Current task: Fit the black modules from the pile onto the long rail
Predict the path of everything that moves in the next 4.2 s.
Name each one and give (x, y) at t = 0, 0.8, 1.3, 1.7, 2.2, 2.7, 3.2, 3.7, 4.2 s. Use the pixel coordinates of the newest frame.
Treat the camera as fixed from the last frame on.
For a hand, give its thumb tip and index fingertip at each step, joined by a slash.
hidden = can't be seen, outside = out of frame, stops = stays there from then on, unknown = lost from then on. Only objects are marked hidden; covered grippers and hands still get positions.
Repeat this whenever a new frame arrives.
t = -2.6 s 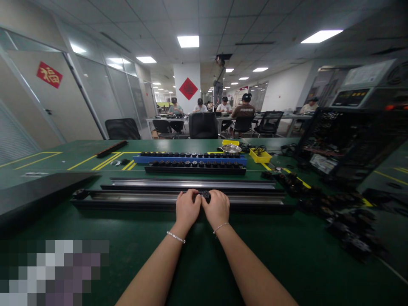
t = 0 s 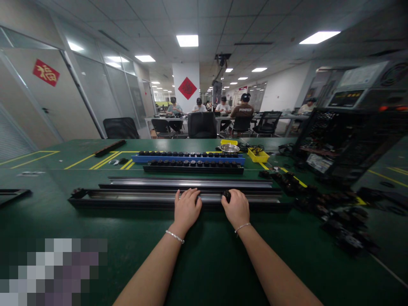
small black module: (226, 196) (234, 196) (237, 196) (242, 196) (247, 197) (253, 197) (256, 196) (259, 197) (269, 196)
right hand: (225, 196)/(227, 193) (231, 197)/(234, 194) (234, 196)/(236, 193) (239, 196)/(242, 194) (245, 197)/(247, 193) (250, 197)/(252, 194) (252, 197)/(255, 194) (254, 196)/(259, 194) (263, 196)/(268, 193)

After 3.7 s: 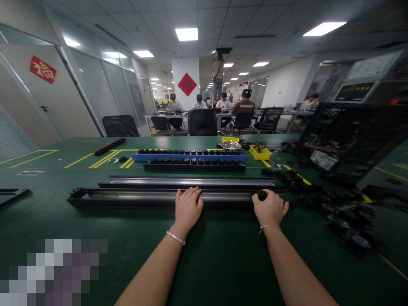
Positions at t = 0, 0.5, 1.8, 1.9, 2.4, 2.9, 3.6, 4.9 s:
small black module: (262, 196) (272, 195) (293, 196) (295, 196) (300, 198) (317, 203) hidden hidden
small black module: (76, 193) (76, 193) (76, 193) (76, 193) (76, 193) (76, 193) (76, 193) (88, 189)
left hand: (201, 197)/(203, 191) (200, 197)/(203, 191) (200, 197)/(202, 191) (200, 197)/(202, 191) (200, 198)/(202, 191) (200, 198)/(202, 191) (121, 181)/(111, 171) (97, 189)/(86, 187)
right hand: (257, 195)/(262, 192) (267, 195)/(271, 191) (287, 195)/(292, 190) (288, 195)/(293, 190) (293, 195)/(297, 190) (308, 202)/(314, 197) (266, 193)/(262, 188) (268, 193)/(262, 188)

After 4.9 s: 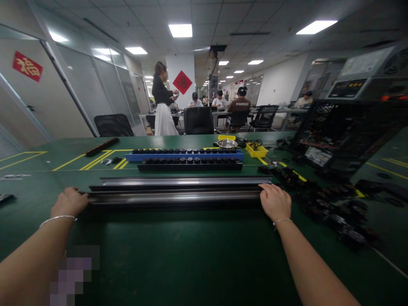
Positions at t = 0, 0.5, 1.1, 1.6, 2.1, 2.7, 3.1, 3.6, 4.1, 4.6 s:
small black module: (78, 193) (90, 193) (98, 193) (102, 192) (109, 191) (118, 192) (126, 192) (135, 191) (139, 191) (145, 190)
left hand: (88, 193)/(75, 190) (98, 194)/(93, 197) (105, 193)/(96, 192) (111, 191)/(101, 189) (118, 190)/(108, 188) (127, 191)/(118, 188) (133, 191)/(125, 188) (142, 191)/(134, 187) (144, 191)/(137, 186) (150, 191)/(143, 185)

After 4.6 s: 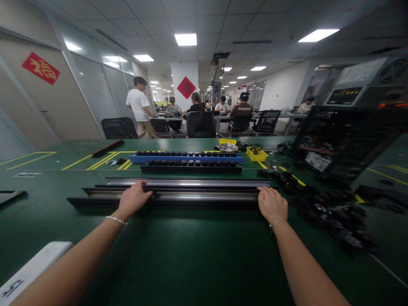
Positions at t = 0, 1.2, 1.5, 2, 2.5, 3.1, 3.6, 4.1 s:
small black module: (147, 189) (162, 188) (169, 189) (171, 190) (175, 190) (180, 191) (185, 192) (190, 192)
left hand: (151, 190)/(145, 184) (166, 188)/(160, 184) (173, 189)/(166, 185) (175, 189)/(169, 187) (179, 190)/(172, 187) (182, 192)/(177, 188) (185, 194)/(182, 190) (189, 197)/(187, 191)

